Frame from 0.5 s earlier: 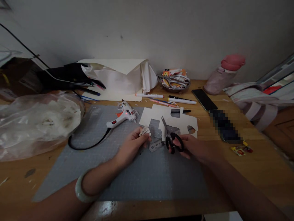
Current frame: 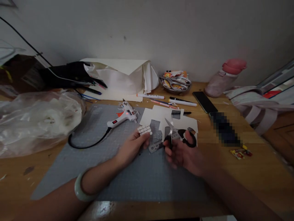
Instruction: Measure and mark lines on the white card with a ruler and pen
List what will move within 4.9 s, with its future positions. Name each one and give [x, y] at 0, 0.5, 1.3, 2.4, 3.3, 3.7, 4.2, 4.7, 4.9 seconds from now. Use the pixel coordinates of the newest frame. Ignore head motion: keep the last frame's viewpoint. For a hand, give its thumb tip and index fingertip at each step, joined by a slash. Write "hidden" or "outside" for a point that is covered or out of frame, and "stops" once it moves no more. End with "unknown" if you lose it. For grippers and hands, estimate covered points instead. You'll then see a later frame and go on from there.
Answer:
small white keypad-like card piece: [145, 131] [145, 133] [149, 138] [148, 138] stops
black-handled scissors: [175, 134] [164, 149] [164, 154] stops
left hand: [150, 133]/[147, 141] [149, 136]/[146, 148] [153, 143]/[151, 157] [152, 142]/[151, 157] [151, 142]/[147, 155] [151, 145]/[146, 156] [150, 145]/[144, 158] [151, 143]/[146, 156] [149, 136]/[148, 152]
right hand: [182, 129]/[165, 145] [172, 144]/[156, 166] [171, 154]/[156, 163] [168, 154]/[156, 168] [166, 154]/[160, 169] [166, 154]/[161, 170] [168, 155]/[163, 171] stops

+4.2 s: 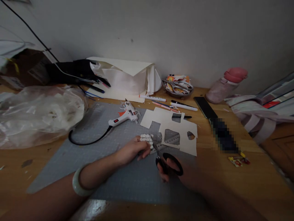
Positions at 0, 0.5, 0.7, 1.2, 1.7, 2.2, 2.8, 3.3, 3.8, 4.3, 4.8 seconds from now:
small white keypad-like card piece: [147, 139] [147, 138] [147, 137] [149, 142] [151, 145] [151, 145] [151, 145] [148, 140] stops
black-handled scissors: [163, 159] [163, 158] [163, 157] [163, 157] [163, 157] [162, 157] [164, 149] [166, 151] [163, 159] stops
left hand: [150, 146]/[143, 159] [150, 144]/[145, 157] [149, 138]/[147, 153] [154, 143]/[149, 157] [159, 147]/[153, 162] [158, 146]/[153, 161] [157, 148]/[153, 148] [153, 144]/[149, 153] [155, 149]/[149, 156] [154, 150]/[147, 156] [153, 150]/[146, 156]
right hand: [167, 157]/[161, 173] [167, 156]/[160, 171] [168, 156]/[161, 171] [168, 156]/[160, 171] [168, 156]/[159, 172] [166, 155]/[159, 170] [169, 147]/[161, 162] [172, 150]/[162, 166] [167, 158]/[162, 172] stops

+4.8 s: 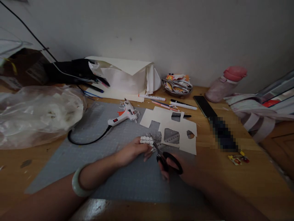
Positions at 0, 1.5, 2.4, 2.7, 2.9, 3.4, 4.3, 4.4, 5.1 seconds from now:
small white keypad-like card piece: [147, 141] [154, 145] [154, 148] [154, 149] [154, 150] [154, 147] [160, 155] [160, 155] [160, 147]
black-handled scissors: [163, 157] [166, 151] [166, 153] [167, 154] [167, 155] [164, 153] [176, 144] [175, 145] [176, 143]
left hand: [152, 149]/[145, 156] [154, 143]/[150, 154] [154, 148]/[145, 159] [153, 151]/[144, 159] [153, 150]/[144, 158] [153, 147]/[145, 157] [162, 158]/[153, 162] [162, 158]/[152, 161] [160, 145]/[153, 154]
right hand: [166, 157]/[163, 172] [170, 151]/[166, 165] [170, 154]/[165, 168] [170, 155]/[165, 171] [171, 154]/[165, 170] [166, 153]/[165, 168] [162, 156]/[166, 148] [161, 158]/[165, 150] [164, 152]/[166, 153]

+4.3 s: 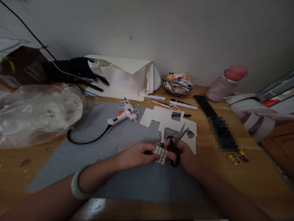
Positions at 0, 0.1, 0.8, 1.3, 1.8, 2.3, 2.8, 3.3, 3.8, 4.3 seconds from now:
small white keypad-like card piece: [160, 154] [161, 154] [160, 147] [161, 149] [161, 152] [159, 148] [160, 151] [158, 172] stops
black-handled scissors: [176, 144] [176, 145] [177, 142] [178, 143] [178, 142] [178, 143] [178, 144] [181, 140] stops
left hand: [162, 158]/[153, 161] [163, 157]/[153, 161] [160, 145]/[153, 154] [161, 147]/[155, 156] [162, 153]/[156, 159] [163, 153]/[158, 161] [157, 145]/[153, 153] [156, 169]/[149, 168] [156, 150]/[155, 154] [156, 154]/[156, 159]
right hand: [163, 155]/[166, 147] [161, 158]/[166, 150] [164, 152]/[166, 153] [167, 150]/[167, 152] [167, 150]/[167, 148] [165, 151]/[166, 149] [165, 151]/[166, 150] [169, 143]/[171, 147] [168, 144]/[170, 147] [167, 145]/[169, 148]

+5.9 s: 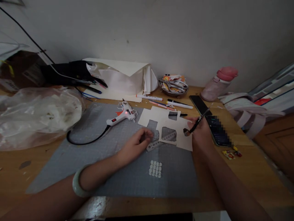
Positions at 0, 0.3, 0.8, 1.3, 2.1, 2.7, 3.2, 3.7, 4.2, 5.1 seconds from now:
black-handled scissors: [196, 125] [192, 123] [192, 123] [208, 121] [177, 128] [179, 127] [177, 129] [176, 132] [179, 125] [181, 120]
white card with cut-outs: [167, 123] [166, 124] [161, 127] [171, 128] [175, 130] [175, 130] [175, 131] [175, 130] [176, 131] [179, 135]
steel ruler: [167, 138] [167, 138] [167, 138] [167, 138] [160, 142] [146, 137] [151, 121] [145, 120] [146, 120] [154, 127]
left hand: [150, 138]/[152, 137] [150, 139]/[152, 138] [151, 144]/[153, 144] [149, 143]/[153, 138] [152, 151]/[159, 135] [141, 140]/[144, 133] [139, 141]/[148, 123] [142, 135]/[146, 135] [143, 136]/[145, 138] [149, 143]/[151, 147]
right hand: [187, 122]/[190, 119] [184, 125]/[189, 120] [184, 125]/[188, 119] [196, 121]/[201, 121] [172, 132]/[173, 123] [174, 129]/[176, 122] [173, 133]/[172, 126] [173, 137]/[171, 129] [174, 125]/[176, 121] [176, 122]/[178, 119]

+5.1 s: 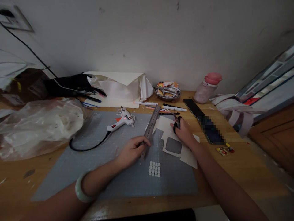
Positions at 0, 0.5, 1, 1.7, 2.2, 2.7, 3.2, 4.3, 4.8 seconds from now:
black-handled scissors: [176, 122] [171, 127] [171, 127] [172, 126] [171, 123] stops
white card with cut-outs: [174, 134] [172, 141] [171, 141] [168, 142] stops
steel ruler: [151, 128] [152, 128] [157, 153] [158, 160] [158, 160] [157, 160] [154, 160] [153, 159] [156, 160]
left hand: [147, 144]/[150, 148] [148, 145]/[150, 149] [158, 168]/[157, 170] [156, 170]/[152, 170] [150, 152]/[152, 141] [152, 155]/[152, 140] [150, 154]/[152, 140] [147, 152]/[151, 146] [151, 160]/[152, 152]
right hand: [172, 124]/[174, 121] [167, 131]/[168, 127] [167, 131]/[169, 124] [174, 127]/[171, 124] [163, 147]/[161, 131] [158, 157]/[157, 132] [155, 155]/[156, 132] [154, 151]/[156, 133] [155, 153]/[156, 133]

